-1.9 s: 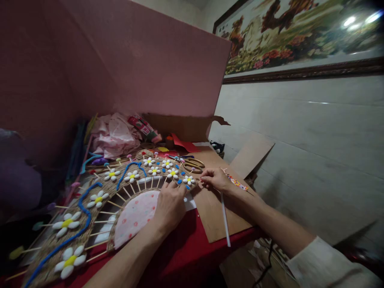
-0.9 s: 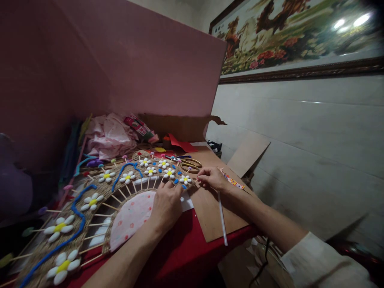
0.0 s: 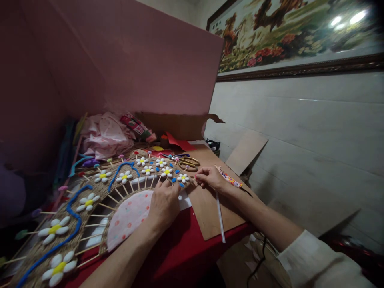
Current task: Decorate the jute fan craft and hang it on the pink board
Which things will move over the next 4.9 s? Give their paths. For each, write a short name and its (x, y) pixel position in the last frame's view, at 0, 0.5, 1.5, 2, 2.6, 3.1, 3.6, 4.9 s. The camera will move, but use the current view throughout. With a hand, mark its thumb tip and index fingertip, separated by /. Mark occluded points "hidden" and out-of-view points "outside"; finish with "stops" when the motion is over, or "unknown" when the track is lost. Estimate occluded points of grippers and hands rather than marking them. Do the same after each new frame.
left hand: (174, 191)/(179, 193) (174, 190)/(179, 193) (174, 190)/(180, 192) (176, 194)/(180, 195) (175, 193)/(179, 195) (178, 188)/(181, 191) (180, 190)/(181, 195) (172, 172)/(175, 177)
right hand: (195, 176)/(196, 177) (195, 175)/(196, 177) (195, 174)/(196, 178) (192, 177)/(196, 178) (196, 169)/(202, 170) (207, 154)/(207, 154) (203, 149)/(206, 148) (174, 158)/(176, 158)

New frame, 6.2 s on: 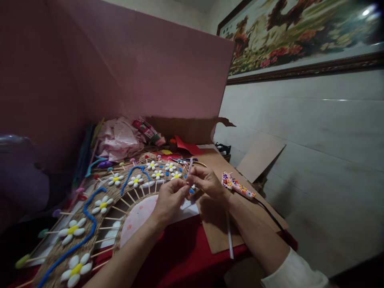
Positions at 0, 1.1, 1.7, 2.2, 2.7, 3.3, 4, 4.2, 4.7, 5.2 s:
jute fan craft with white flowers: (127, 203) (127, 203) (127, 203) (127, 203) (127, 203) (127, 203) (134, 195) (134, 188) stops
light pink pipe cleaner: (190, 168) (203, 165) (207, 162) (208, 159) (195, 145) (188, 163) hidden hidden hidden hidden
left hand: (192, 185)/(188, 191) (210, 228)/(206, 231) (222, 254)/(216, 253) (221, 252)/(217, 248) (217, 244)/(215, 243) (191, 228)/(197, 229) (109, 253)/(128, 229) (110, 248)/(125, 226) (128, 224)/(127, 213) (136, 223)/(130, 206)
right hand: (188, 178)/(190, 181) (202, 162)/(203, 166) (199, 165)/(199, 164) (204, 160)/(204, 163) (199, 148)/(199, 152) (182, 195)/(177, 196) (180, 197)/(176, 196) (181, 191)/(173, 187) (183, 190)/(177, 188) (186, 197)/(178, 194)

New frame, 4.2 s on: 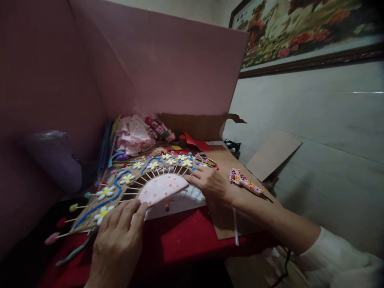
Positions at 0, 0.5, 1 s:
left hand: (136, 221)/(146, 206) (148, 205)/(146, 196) (155, 204)/(149, 191)

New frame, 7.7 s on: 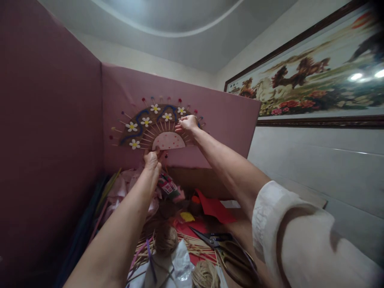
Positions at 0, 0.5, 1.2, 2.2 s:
right hand: (179, 122)/(178, 119) (180, 115)/(176, 114) (175, 123)/(169, 110) (192, 137)/(186, 136)

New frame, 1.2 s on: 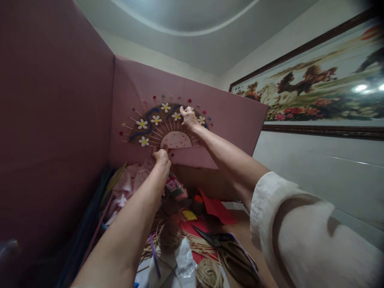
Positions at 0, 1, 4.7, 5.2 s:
jute fan craft with white flowers: (169, 128) (171, 127) (192, 110) (192, 108)
right hand: (184, 122)/(179, 109) (201, 137)/(195, 135) (211, 126)/(203, 113) (211, 123)/(203, 111)

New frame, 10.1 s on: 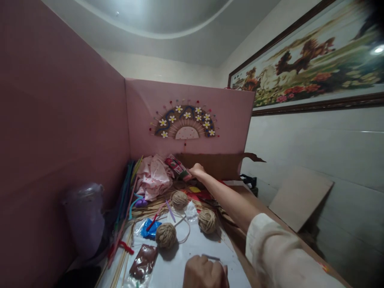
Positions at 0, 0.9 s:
right hand: (189, 170)/(191, 173) (225, 250)/(228, 254)

